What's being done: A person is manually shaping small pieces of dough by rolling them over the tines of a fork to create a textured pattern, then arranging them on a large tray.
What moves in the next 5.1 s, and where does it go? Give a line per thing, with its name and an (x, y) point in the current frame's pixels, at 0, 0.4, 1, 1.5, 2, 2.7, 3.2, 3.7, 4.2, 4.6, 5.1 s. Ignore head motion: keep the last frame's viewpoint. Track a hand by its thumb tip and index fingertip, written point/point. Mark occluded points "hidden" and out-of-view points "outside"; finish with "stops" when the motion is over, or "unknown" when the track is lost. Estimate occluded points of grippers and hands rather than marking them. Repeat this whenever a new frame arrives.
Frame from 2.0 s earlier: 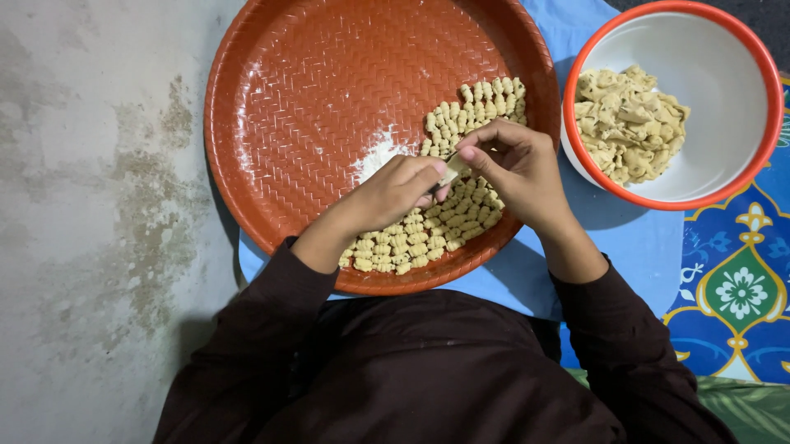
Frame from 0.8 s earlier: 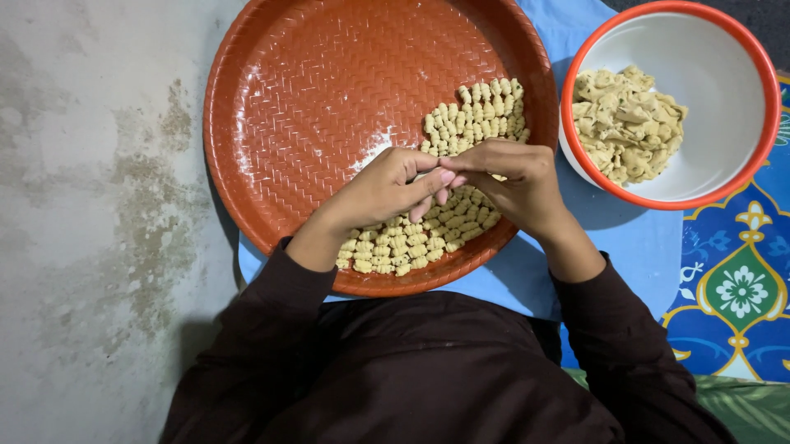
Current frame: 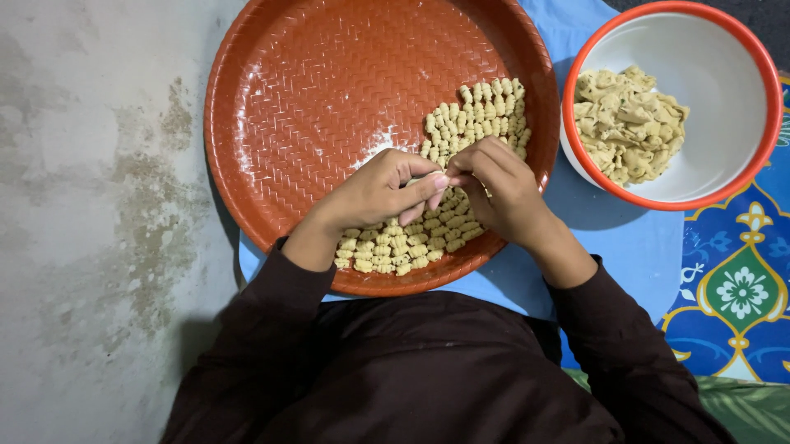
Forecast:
metal fork: (420, 180) (414, 177) (417, 172) (423, 167) (424, 161) (437, 161) (424, 177) (428, 164) (438, 156) stops
small dough piece: (449, 179) (438, 173) (442, 165) (445, 165) (443, 159) (452, 162) (437, 171) (450, 156) (457, 136) stops
left hand: (443, 180)/(435, 211) (440, 177)/(431, 205) (439, 171)/(444, 188) (440, 171)/(443, 188) (441, 167)/(440, 185) (434, 161)/(435, 187) (430, 164)/(421, 192) (420, 163)/(431, 176) (422, 165)/(442, 144) stops
right hand: (450, 168)/(452, 172) (530, 113)/(521, 120) (499, 153)/(489, 134) (455, 159)/(457, 162) (549, 109)/(556, 103) (453, 159)/(450, 140) (446, 159)/(439, 157) (465, 140)/(456, 138) (452, 141)/(452, 140) (453, 139)/(449, 139) (461, 133)/(457, 133)

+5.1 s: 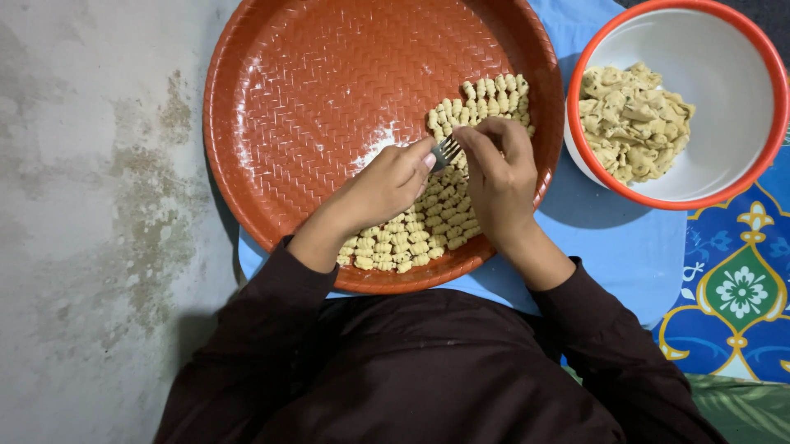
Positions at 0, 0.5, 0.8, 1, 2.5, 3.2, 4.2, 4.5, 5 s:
metal fork: (442, 154) (440, 159) (442, 158) (443, 158) (393, 113) (394, 116) (455, 139) (445, 145) (439, 152)
small dough piece: (464, 138) (459, 140) (464, 139) (467, 137) hidden hidden (462, 92) stops
small dough piece: hidden hidden hidden hidden hidden hidden (497, 127) (462, 140) (455, 147)
left hand: (420, 164)/(445, 144) (421, 165)/(442, 142) (422, 166)/(444, 142) (423, 166)/(444, 146) (381, 126)/(397, 124) (385, 123)/(398, 125) (442, 144)/(456, 149) (438, 150)/(451, 154) (430, 153)/(445, 161)
right hand: (463, 131)/(459, 131) (451, 137)/(457, 128) (458, 134)/(459, 125) (459, 130)/(458, 121) (461, 83)/(449, 76) (457, 79)/(471, 70) (488, 131)/(488, 118) (463, 135)/(460, 143) (451, 152)/(453, 137)

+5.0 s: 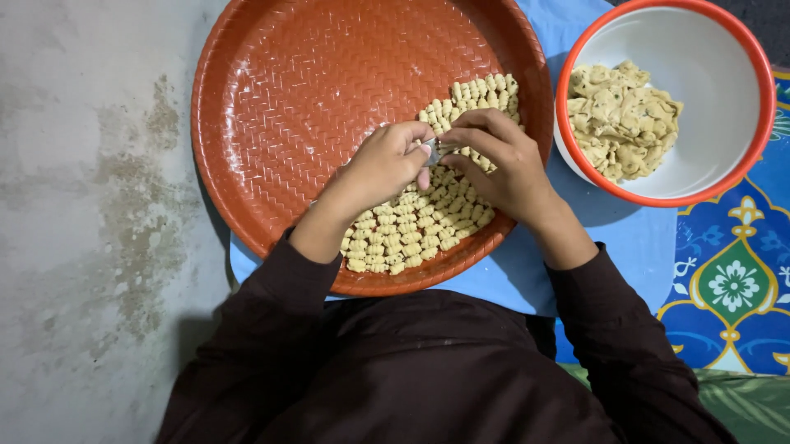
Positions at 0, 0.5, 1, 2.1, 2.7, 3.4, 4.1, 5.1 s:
small dough piece: (449, 146) (450, 144) (451, 146) (451, 139) (467, 139) (460, 143) (460, 148) (460, 154)
left hand: (425, 152)/(439, 160) (431, 149)/(443, 155) (430, 151)/(445, 158) (440, 139)/(441, 154) (446, 143)/(447, 164) (455, 138)/(447, 168) (458, 154)/(456, 175) (459, 160)/(456, 175)
right hand: (445, 150)/(447, 136) (445, 139)/(444, 145) (450, 144)/(448, 143) (451, 140)/(450, 127) (461, 135)/(460, 123) (459, 140)/(451, 130) (468, 143)/(467, 138) (677, 76)/(679, 67)

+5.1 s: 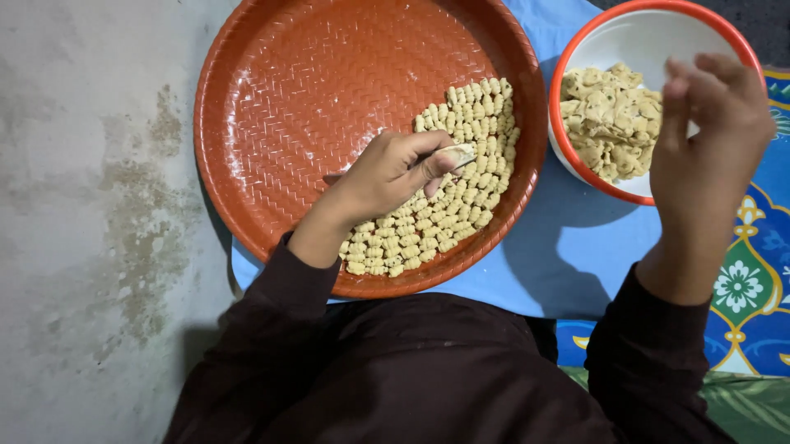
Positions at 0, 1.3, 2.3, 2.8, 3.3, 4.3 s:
metal fork: (426, 157) (433, 155) (442, 150) (445, 140) (445, 142) (447, 147)
small dough piece: (457, 154) (452, 142) (464, 140) (465, 116) (464, 120) (470, 124)
left hand: (455, 160)/(453, 175) (444, 147)/(446, 169) (436, 158)/(453, 140) stops
right hand: (672, 74)/(674, 65) (458, 128)/(457, 133) (478, 108)/(474, 120) (455, 124)/(454, 120) (466, 116)/(461, 114) (464, 114)/(471, 104)

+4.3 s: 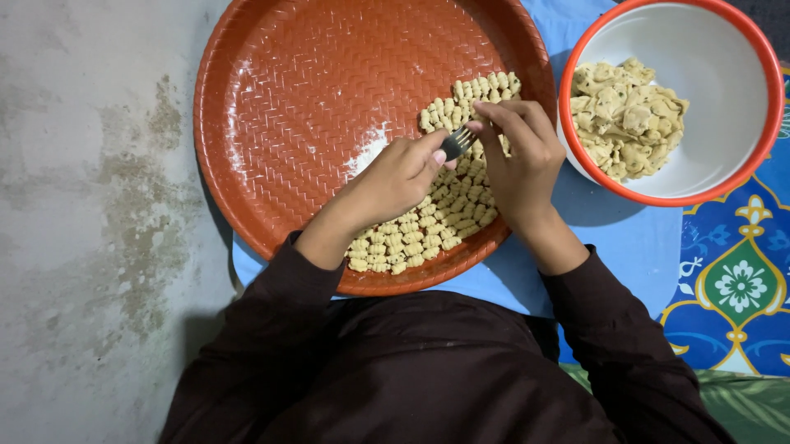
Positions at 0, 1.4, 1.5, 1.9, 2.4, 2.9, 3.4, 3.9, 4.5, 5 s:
metal fork: (453, 146) (417, 376) (414, 383) (432, 382) (438, 389) (449, 321) (437, 144) (434, 152) stops
small dough piece: (478, 122) hidden hidden hidden (451, 90) stops
small dough piece: hidden hidden hidden hidden hidden (636, 76) (458, 133) (453, 144) (458, 143) (464, 144)
left hand: (437, 153)/(458, 136) (402, 377)/(396, 384) (404, 369)/(396, 377) (369, 223)/(363, 228) (437, 264)/(426, 274) (442, 239)/(430, 249) (430, 150)/(442, 144) (429, 155)/(450, 133) (449, 151)/(453, 163) (451, 157)/(452, 172)
right hand: (471, 113)/(478, 102) (455, 74)/(454, 68) (456, 83)/(452, 75) (456, 78)/(457, 52) (635, 143)/(662, 106) (613, 80)/(623, 58) (480, 130)/(470, 132) (450, 149)/(448, 126) (456, 147)/(456, 146) (454, 151)/(469, 112)

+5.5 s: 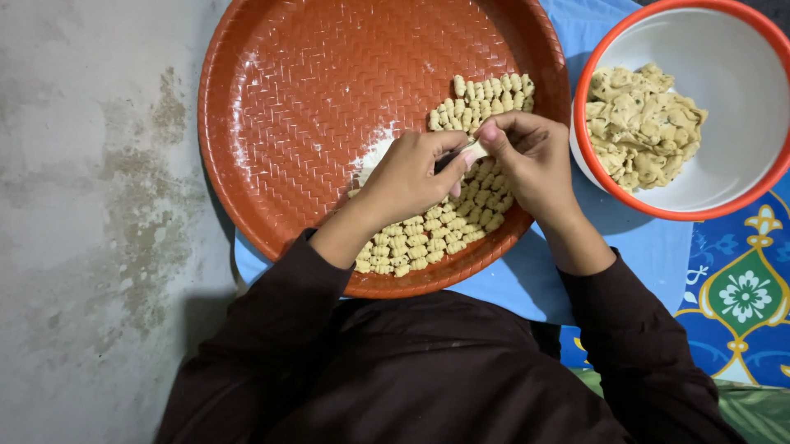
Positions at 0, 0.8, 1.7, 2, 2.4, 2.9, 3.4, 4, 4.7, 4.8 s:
small dough piece: (475, 150) (473, 136) (475, 143) (469, 146) (476, 151) (485, 165) (479, 152) (477, 141) (473, 159) (475, 159)
left hand: (462, 163)/(471, 174) (466, 146)/(465, 159) (467, 155)/(463, 176) (466, 155)/(457, 176) (460, 162)/(472, 152) (469, 171)/(483, 158) (467, 154)/(455, 174) (467, 146)/(458, 177) (462, 162)/(454, 183) (464, 162)/(454, 183)
right hand: (480, 126)/(477, 130) (491, 122)/(473, 114) (477, 131)/(475, 131) (475, 131)/(475, 126) (486, 128)/(484, 131) (499, 136)/(497, 143) (634, 62)/(644, 70) (477, 155)/(488, 125) (476, 144)/(477, 146) (482, 140)/(480, 147)

